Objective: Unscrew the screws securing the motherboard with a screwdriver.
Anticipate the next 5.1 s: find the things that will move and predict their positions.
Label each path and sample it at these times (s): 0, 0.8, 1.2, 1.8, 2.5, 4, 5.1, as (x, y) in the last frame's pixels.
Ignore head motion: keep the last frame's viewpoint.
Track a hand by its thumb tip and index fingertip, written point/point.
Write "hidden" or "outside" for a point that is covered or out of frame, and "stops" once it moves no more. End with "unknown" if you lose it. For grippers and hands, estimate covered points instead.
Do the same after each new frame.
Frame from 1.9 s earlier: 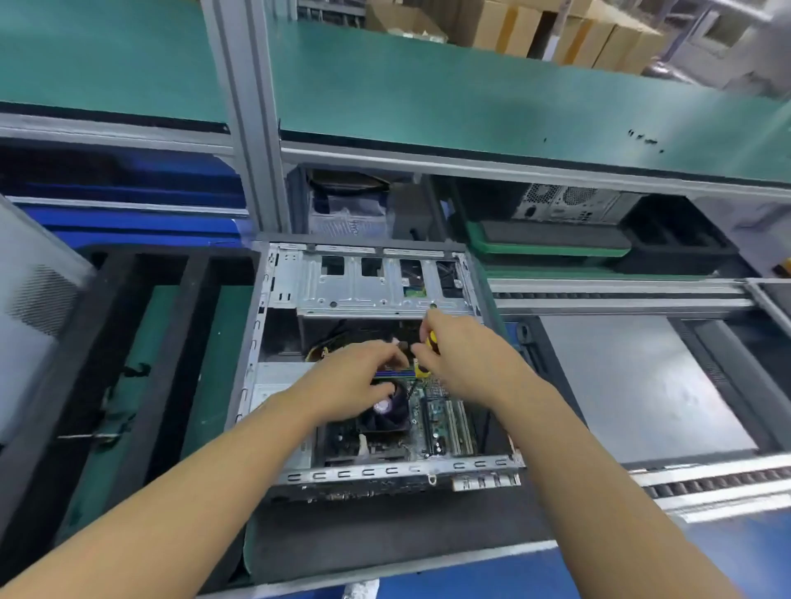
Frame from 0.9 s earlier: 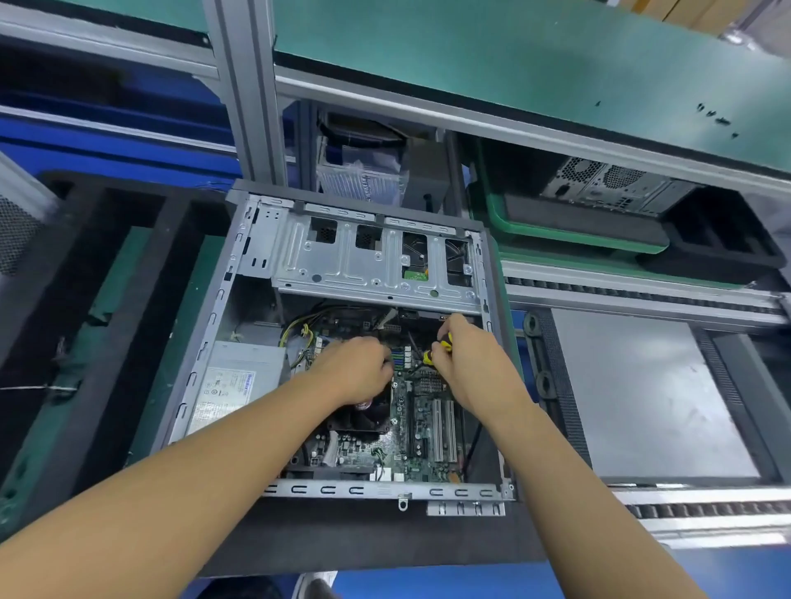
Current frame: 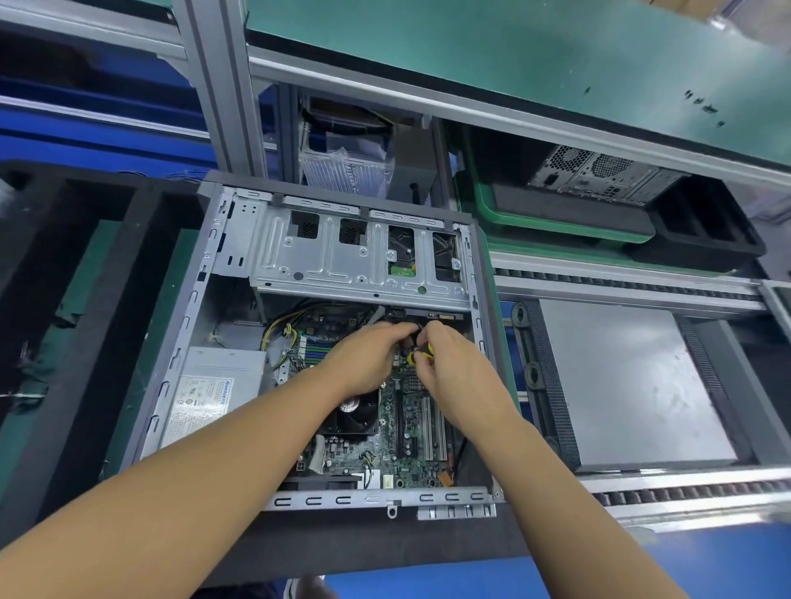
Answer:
left hand: (385, 348)/(416, 328) (375, 355)/(420, 325) (389, 360)/(409, 355) (408, 356)/(400, 360) (413, 360)/(400, 360) (414, 365)/(408, 354) (412, 362)/(410, 350)
right hand: (419, 349)/(421, 342) (420, 348)/(424, 339) (410, 339)/(417, 337) (420, 307)/(455, 327) (420, 331)/(421, 322) (409, 311)/(436, 318) (409, 314)/(436, 314)

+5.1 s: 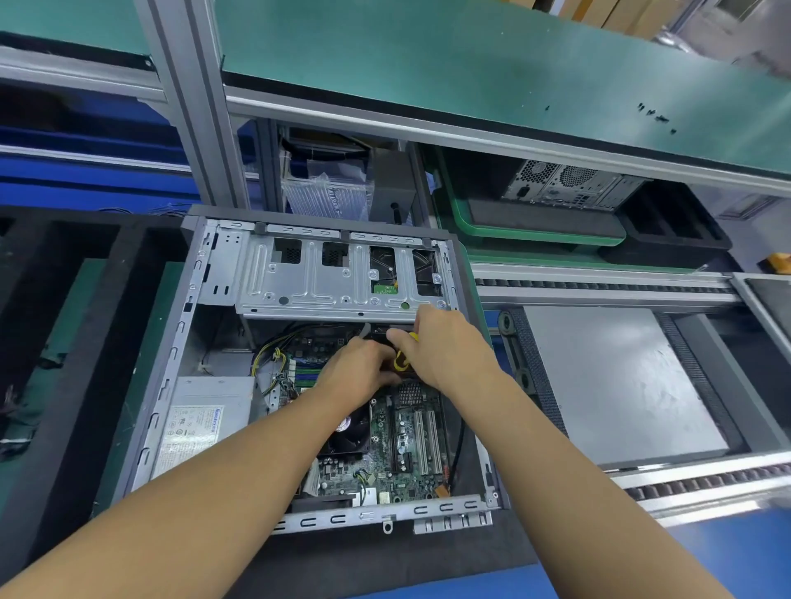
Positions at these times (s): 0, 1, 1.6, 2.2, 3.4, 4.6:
yellow and black screwdriver: (400, 362) (410, 360) (409, 346) (408, 347) (409, 346) (406, 359)
left hand: (401, 376)/(399, 364) (411, 377)/(412, 357) (406, 369)/(407, 357) (408, 373)/(416, 365) (404, 372)/(406, 367) (414, 374)/(419, 366)
right hand: (393, 328)/(420, 327) (419, 353)/(401, 342) (409, 343)/(404, 333) (410, 340)/(408, 335) (399, 339)/(413, 334) (411, 336)/(423, 340)

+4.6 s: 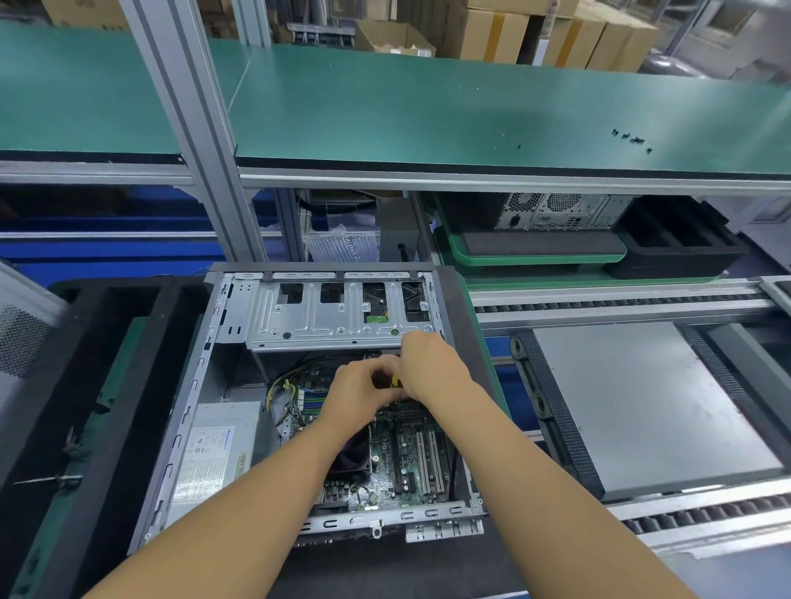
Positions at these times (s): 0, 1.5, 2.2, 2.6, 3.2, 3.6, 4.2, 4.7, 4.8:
yellow and black screwdriver: (395, 380) (395, 362) (394, 360) (391, 357) (388, 357) (391, 357) (392, 359) (392, 360) (392, 370)
right hand: (399, 358)/(410, 362) (396, 362)/(391, 356) (385, 356)/(396, 342) (384, 346)/(399, 345) (370, 344)/(399, 347) (385, 356)/(383, 353) (382, 351)/(395, 340) (382, 352)/(393, 344) (379, 343)/(401, 339)

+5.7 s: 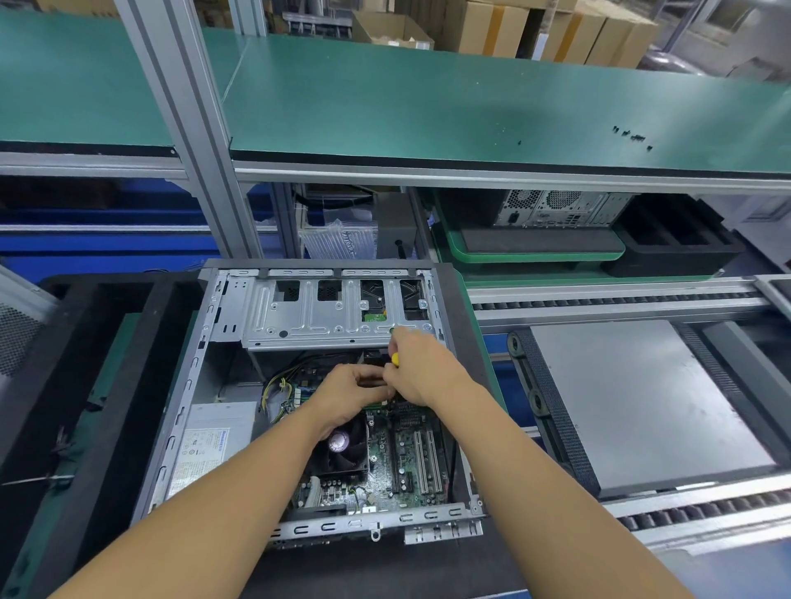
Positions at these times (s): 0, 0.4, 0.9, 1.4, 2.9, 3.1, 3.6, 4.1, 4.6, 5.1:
yellow and black screwdriver: (395, 366) (390, 359) (392, 367) (395, 376) (398, 374) (398, 375) (355, 335) (166, 349) (39, 458) (48, 478)
left hand: (395, 395)/(399, 380) (393, 392)/(402, 383) (394, 394)/(399, 377) (400, 395)/(397, 381) (399, 426)/(386, 404) (394, 417)/(381, 410) (340, 391)/(352, 386) (139, 401)/(143, 393) (101, 530)/(109, 515) (103, 492)/(126, 489)
right hand: (389, 362)/(396, 350) (385, 355)/(397, 341) (389, 351)/(388, 355) (387, 348)/(399, 349) (399, 343)/(397, 347) (400, 342)/(397, 345) (355, 295)/(372, 315) (195, 334)/(216, 345) (58, 474)/(62, 464) (56, 490)/(69, 493)

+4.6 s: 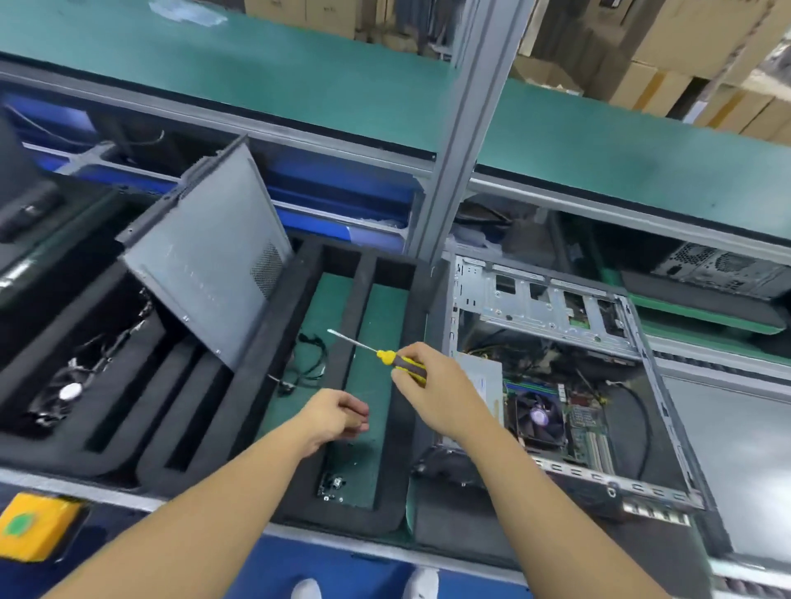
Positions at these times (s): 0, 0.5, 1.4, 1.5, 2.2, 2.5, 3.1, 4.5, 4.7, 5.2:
yellow and black screwdriver: (384, 356) (393, 371) (612, 372) (615, 371) (601, 354) (609, 360) (528, 349) (521, 351) stops
left hand: (358, 427)/(363, 418) (367, 399)/(375, 403) (517, 352)/(530, 352) (506, 352)/(520, 357) (511, 395)/(512, 404) (512, 383)/(501, 400) (472, 378)/(462, 371) (478, 374)/(468, 371) stops
right hand: (397, 370)/(395, 365) (402, 380)/(403, 385) (618, 368)/(623, 370) (618, 357)/(621, 367) (607, 342)/(614, 350) (624, 342)/(623, 353) (522, 342)/(534, 342) (512, 348)/(522, 346) stops

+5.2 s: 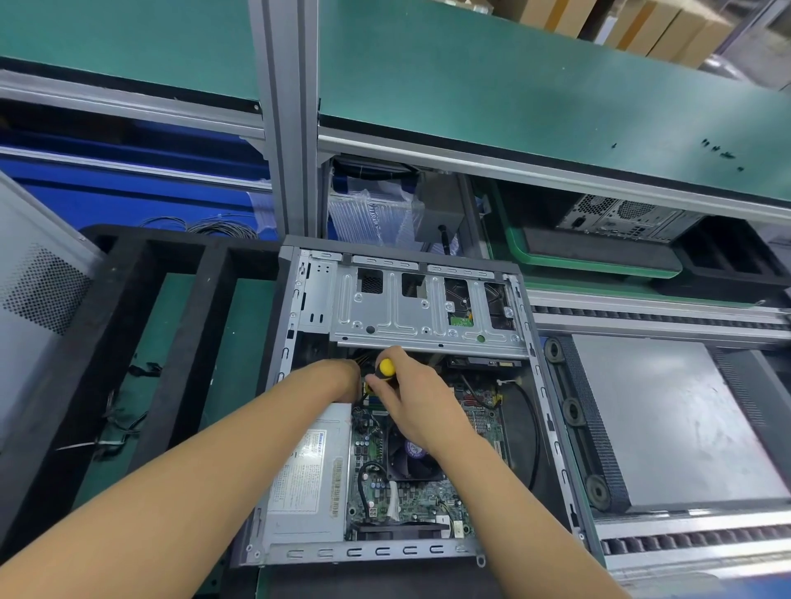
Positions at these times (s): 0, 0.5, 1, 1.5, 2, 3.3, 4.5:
left hand: (345, 394)/(342, 390) (351, 396)/(344, 396) (345, 400)/(346, 400) (361, 394)/(363, 385) (355, 391)/(360, 385) (372, 399)/(367, 382) (366, 400)/(366, 381)
right hand: (368, 377)/(380, 371) (366, 381)/(379, 373) (376, 380)/(376, 374) (365, 369)/(369, 372) (364, 358)/(371, 352) (383, 350)/(389, 336) (365, 342)/(390, 337)

